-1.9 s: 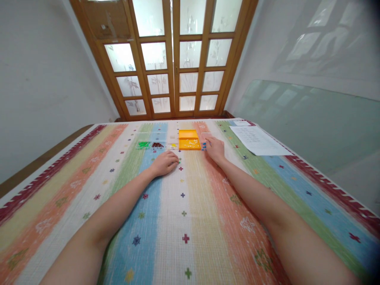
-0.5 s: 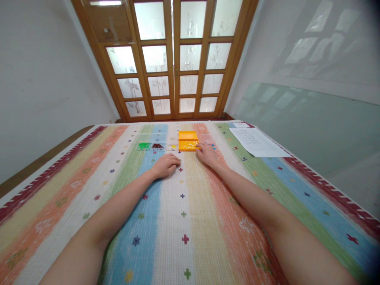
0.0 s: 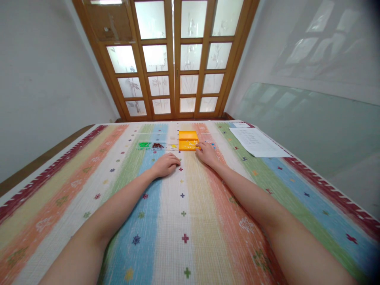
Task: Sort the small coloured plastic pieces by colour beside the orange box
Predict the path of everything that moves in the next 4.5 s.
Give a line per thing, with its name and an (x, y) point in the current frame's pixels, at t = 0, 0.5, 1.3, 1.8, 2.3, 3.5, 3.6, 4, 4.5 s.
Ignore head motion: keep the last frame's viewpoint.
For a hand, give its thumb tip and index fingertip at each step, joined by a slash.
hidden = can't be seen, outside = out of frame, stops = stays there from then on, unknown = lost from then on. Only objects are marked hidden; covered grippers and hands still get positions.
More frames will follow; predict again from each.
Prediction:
left hand: (175, 165)/(181, 167) (177, 165)/(179, 166) (145, 143)/(146, 141) (156, 148)/(159, 146) (170, 159)/(173, 160) (169, 157)/(171, 158) (169, 158)/(171, 159) (170, 162)/(173, 162) (171, 163)/(172, 163)
right hand: (198, 149)/(196, 147) (198, 149)/(195, 147) (187, 157)/(185, 157) (180, 167)/(173, 165) (186, 157)/(179, 152) (180, 164)/(173, 161) (184, 158)/(177, 154) (188, 153)/(184, 150) (178, 171)/(172, 170)

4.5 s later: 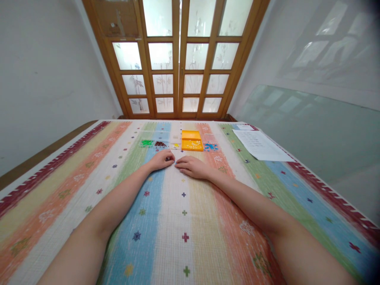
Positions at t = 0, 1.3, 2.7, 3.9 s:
left hand: (173, 161)/(174, 162) (172, 156)/(174, 157) (178, 165)/(180, 154) (177, 171)/(181, 155)
right hand: (180, 170)/(174, 169) (183, 166)/(178, 164) (183, 166)/(180, 155) unknown

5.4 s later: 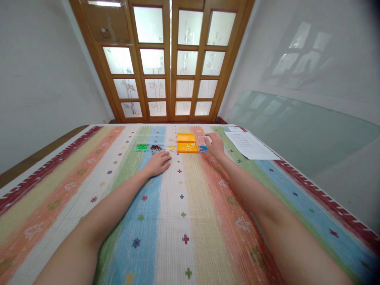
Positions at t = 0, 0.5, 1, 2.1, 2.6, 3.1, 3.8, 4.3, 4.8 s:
orange hinged box: (187, 143) (187, 143) (187, 143) (188, 144) (188, 143) (185, 146) (190, 144) (201, 140) (205, 139)
clear box of blue pieces: (204, 147) (205, 148) (204, 148) (201, 148) hidden hidden (210, 146) (221, 142) (220, 142)
clear box of green pieces: (142, 147) (142, 147) (142, 147) (142, 147) (142, 147) (145, 146) (147, 144) (160, 139) (162, 138)
clear box of dark red pieces: (156, 147) (156, 147) (156, 147) hidden hidden (156, 148) (161, 145) (174, 140) (176, 140)
clear box of yellow pieces: (171, 148) (171, 148) (171, 148) (171, 148) (171, 148) (171, 148) (174, 146) (186, 140) (188, 140)
left hand: (170, 164)/(172, 160) (170, 164)/(172, 159) (167, 159)/(170, 157) (171, 158)/(171, 147) (170, 155)/(170, 145) (152, 145)/(151, 138) (162, 154)/(160, 143) (175, 146)/(173, 138) (178, 149)/(177, 140)
right hand: (206, 138)/(204, 136) (210, 141)/(212, 135) (202, 149)/(201, 146) (191, 140)/(195, 137) (196, 139)/(194, 136) (190, 152)/(186, 144) (195, 150)/(192, 143) (205, 145)/(203, 139) (197, 152)/(196, 143)

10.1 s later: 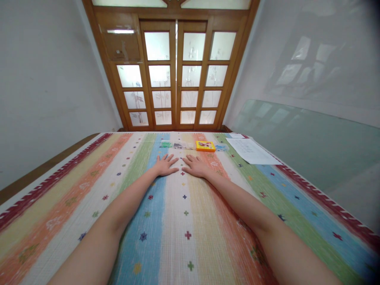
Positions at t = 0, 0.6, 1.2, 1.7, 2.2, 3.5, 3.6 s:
right hand: (182, 169)/(183, 159) (183, 169)/(182, 159) (186, 173)/(185, 162) (182, 174)/(182, 162) (183, 174)/(182, 162) (224, 183)/(222, 172) (224, 183)/(222, 172)

